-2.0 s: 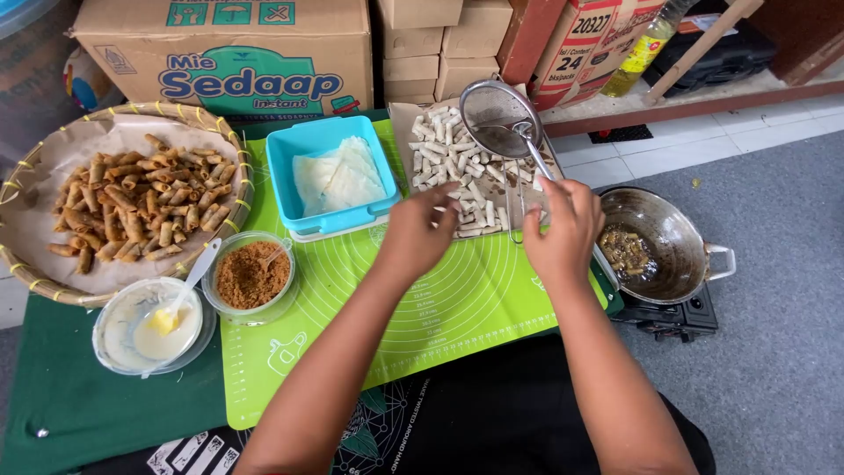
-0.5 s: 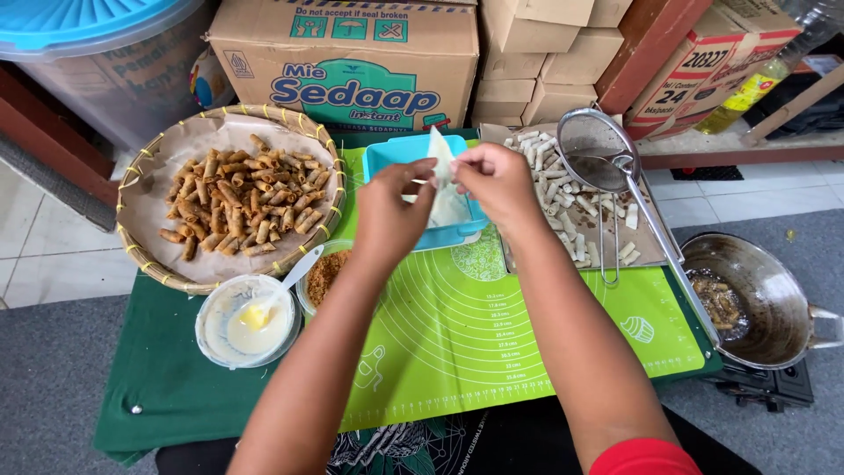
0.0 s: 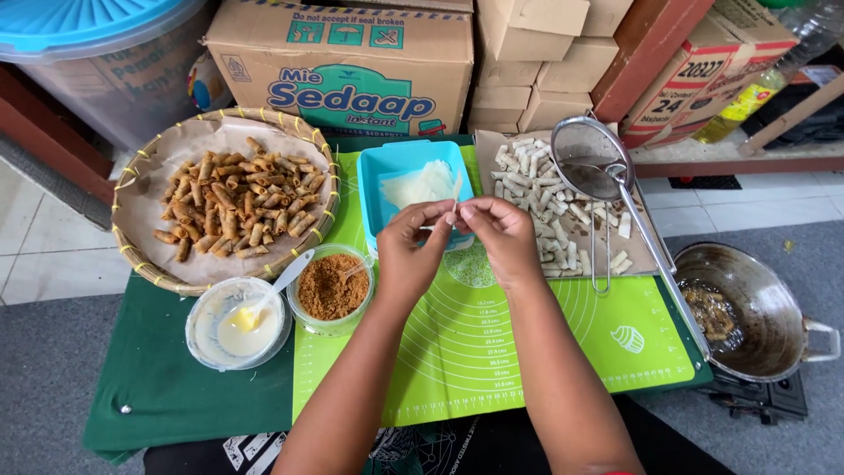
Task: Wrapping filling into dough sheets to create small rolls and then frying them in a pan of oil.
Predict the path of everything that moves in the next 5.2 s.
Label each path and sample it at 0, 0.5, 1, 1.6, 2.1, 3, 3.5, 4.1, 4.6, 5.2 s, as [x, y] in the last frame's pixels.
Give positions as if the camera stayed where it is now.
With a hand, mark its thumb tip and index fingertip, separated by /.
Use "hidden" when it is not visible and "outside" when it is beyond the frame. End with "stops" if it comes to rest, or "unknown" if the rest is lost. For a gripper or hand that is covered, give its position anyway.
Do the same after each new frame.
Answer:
thin white dough sheet: [455, 198] [454, 206] [451, 217] [447, 214] [446, 211] [451, 209] [448, 207] [448, 210] [449, 204] [462, 208]
thin white dough sheet: [455, 198] [455, 206] [454, 217] [454, 213] [451, 211] [459, 208] [461, 204] [462, 206] [458, 203] [466, 205]
left hand: [449, 216]/[449, 206] [447, 217]/[448, 213] [445, 217]/[446, 217] [427, 213]/[436, 212] [437, 215]/[433, 206] [441, 214]/[442, 211] [427, 210]/[428, 205] [420, 207]/[422, 202] [425, 210]/[425, 209] [452, 223]/[452, 222]
right hand: [464, 212]/[461, 203] [458, 219]/[460, 213] [461, 218]/[457, 214] [475, 217]/[469, 210] [462, 221]/[459, 211] [469, 211]/[459, 203] [477, 207]/[469, 201] [487, 202]/[479, 194] [468, 213]/[467, 200] [480, 204]/[482, 195]

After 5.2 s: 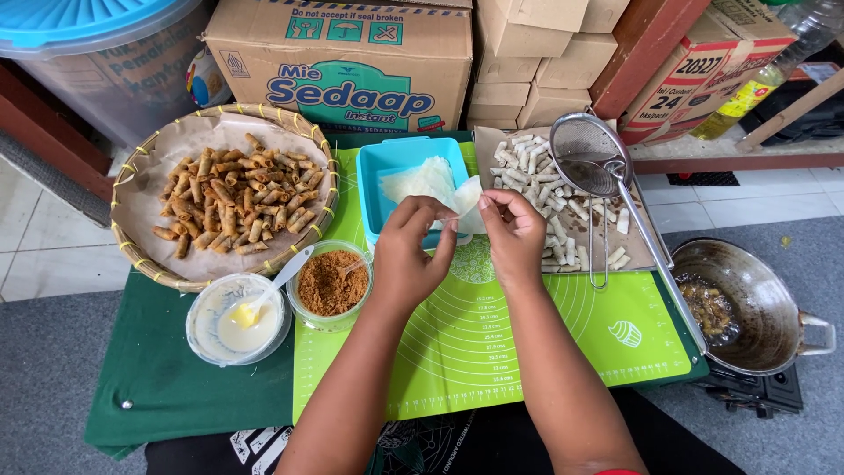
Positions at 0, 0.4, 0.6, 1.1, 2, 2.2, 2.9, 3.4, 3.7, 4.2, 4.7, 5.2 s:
thin white dough sheet: [463, 205] [449, 212] [449, 213] [447, 219] [435, 210] [435, 211] [434, 216] [433, 215] [432, 213] [429, 209] [404, 198] [408, 199]
thin white dough sheet: [467, 202] [453, 212] [453, 213] [456, 219] [451, 207] [457, 211] [464, 207] [467, 206] [471, 201] [477, 198] [493, 188] [441, 194]
left hand: [453, 220]/[453, 219] [452, 216]/[447, 208] [445, 215]/[447, 210] [432, 211]/[434, 210] [415, 202]/[419, 207] [414, 202]/[418, 205] [411, 200]/[413, 204] [409, 198]/[411, 200] [407, 199]/[409, 199] [403, 195]/[405, 196] [377, 189]/[380, 186] [381, 191]/[386, 186]
right hand: [481, 201]/[483, 192] [458, 212]/[454, 207] [459, 213]/[455, 212] [468, 210]/[464, 206] [458, 214]/[462, 214] [473, 208]/[470, 207] [482, 200]/[481, 197] [488, 199]/[486, 196] [492, 197]/[492, 194] [499, 194]/[497, 190] [521, 190]/[519, 186] [466, 218]/[463, 188]

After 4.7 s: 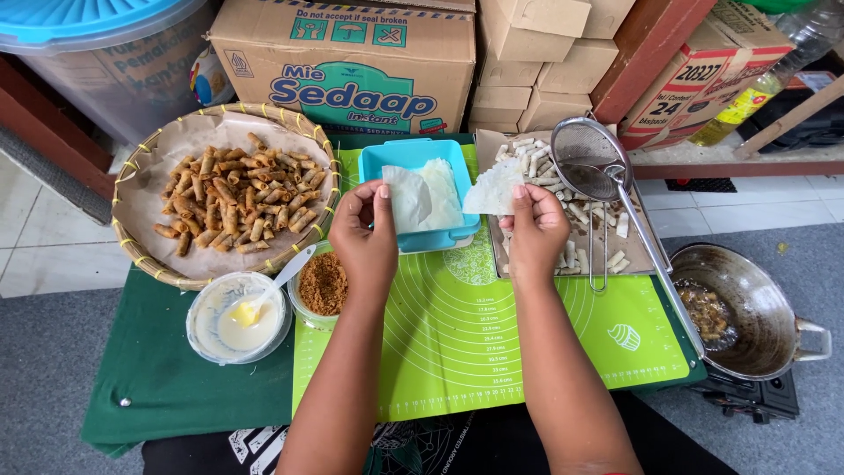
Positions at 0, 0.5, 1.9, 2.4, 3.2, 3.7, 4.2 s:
thin white dough sheet: [406, 198] [410, 199] [449, 225] [447, 290] [446, 292] [458, 292] [445, 295]
thin white dough sheet: [494, 190] [443, 194] hidden hidden hidden hidden hidden
left hand: [380, 189]/[383, 186] [384, 191]/[389, 186] [432, 249]/[427, 212] [426, 315]/[425, 288] [423, 319]/[427, 307] [449, 311]/[444, 295] [575, 273]/[559, 260]
right hand: [522, 192]/[520, 188] [468, 219]/[465, 189] [464, 227]/[457, 225] [470, 290]/[460, 276] [469, 299]/[467, 297] [485, 286]/[481, 284] [646, 272]/[660, 253]

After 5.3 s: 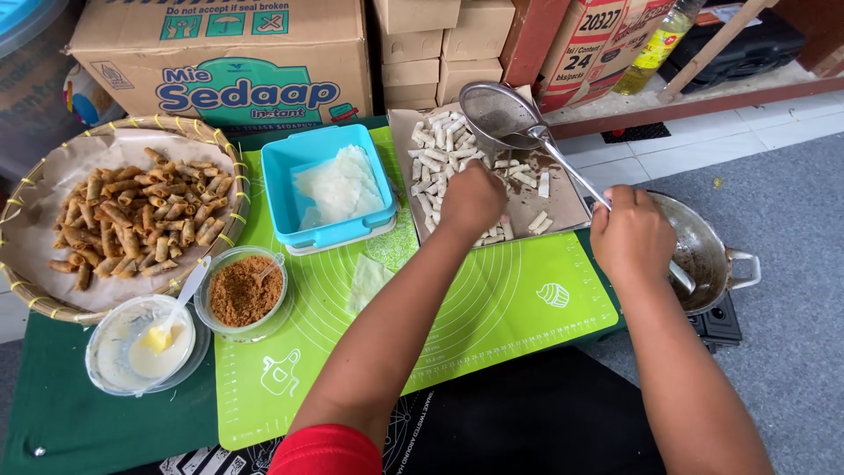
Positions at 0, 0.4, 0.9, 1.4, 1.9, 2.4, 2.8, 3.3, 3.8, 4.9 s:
round metal mesh strainer: [501, 121] [519, 129] [621, 136] [645, 194] [645, 206] [643, 206] [640, 202] [646, 206] [640, 205] [641, 230]
long metal spatula: [584, 183] [604, 175] [727, 184] [769, 268] [756, 273] [750, 278] [749, 268] [748, 274] [774, 262] [770, 257]
left hand: [494, 179]/[484, 182] [502, 188]/[495, 184] [569, 207]/[571, 199] [601, 240]/[601, 234] [616, 246]/[616, 240] [616, 257]/[628, 238] [613, 255]/[625, 236] [620, 257]/[631, 246] [610, 261]/[626, 239] [619, 262]/[618, 266]
right hand: [599, 210]/[611, 200] [614, 220]/[623, 201] [744, 244]/[744, 227] [798, 307]/[781, 278] [771, 299]/[771, 299] [780, 295]/[770, 304] [771, 285]/[762, 292] [764, 287]/[755, 294] [790, 278]/[790, 287] [782, 276]/[774, 284]

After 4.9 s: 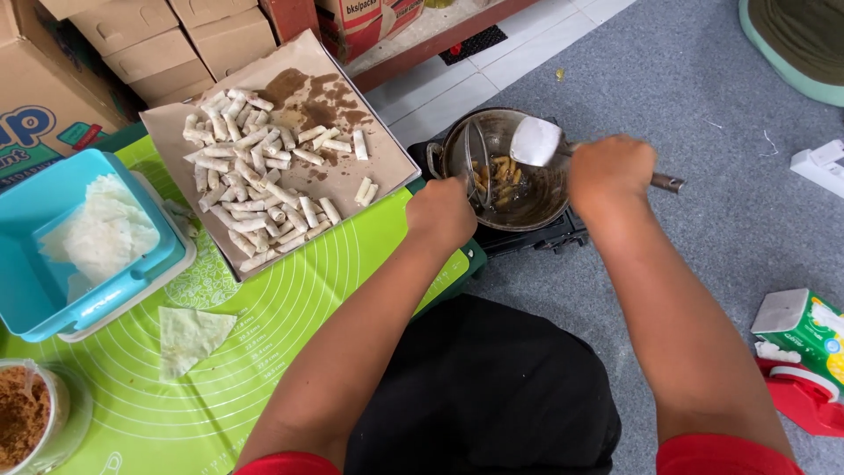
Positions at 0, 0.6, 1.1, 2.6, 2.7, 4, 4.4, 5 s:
round metal mesh strainer: [468, 162] [470, 157] [473, 160] [468, 133] [468, 136] [473, 136] [473, 119] [469, 141]
long metal spatula: [579, 154] [561, 184] [579, 158] [568, 190] [581, 186] [569, 188] [567, 198] [550, 210]
left hand: [454, 206]/[457, 209] [462, 210]/[462, 212] [456, 206]/[458, 182] [440, 205]/[438, 173] [440, 204]/[437, 169] [446, 208]/[444, 173] [448, 192]/[441, 159] [436, 199]/[437, 170]
right hand: [597, 168]/[596, 175] [581, 193]/[579, 201] [600, 175]/[602, 176] [590, 184]/[594, 198] [607, 186]/[600, 197] [594, 197]/[596, 208] [585, 201]/[591, 219] [577, 210]/[570, 215]

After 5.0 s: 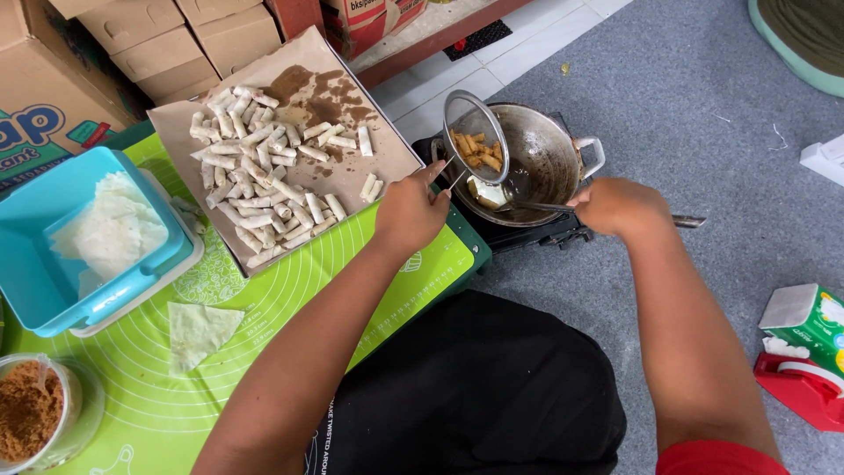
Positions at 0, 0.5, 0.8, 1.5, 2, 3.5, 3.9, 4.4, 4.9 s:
round metal mesh strainer: [475, 139] [461, 137] [477, 146] [469, 137] [462, 143] [483, 147] [488, 134] [491, 131] [475, 124]
long metal spatula: [557, 207] [593, 177] [585, 154] [555, 196] [581, 185] [585, 154] [581, 144] [589, 134] [593, 136]
right hand: [584, 207]/[577, 212] [628, 182]/[609, 182] [622, 170]/[595, 174] [578, 192]/[583, 202] [606, 175]/[608, 186] [615, 175]/[599, 155] [609, 169]/[598, 145] [620, 165]/[608, 141] [630, 171]/[614, 146]

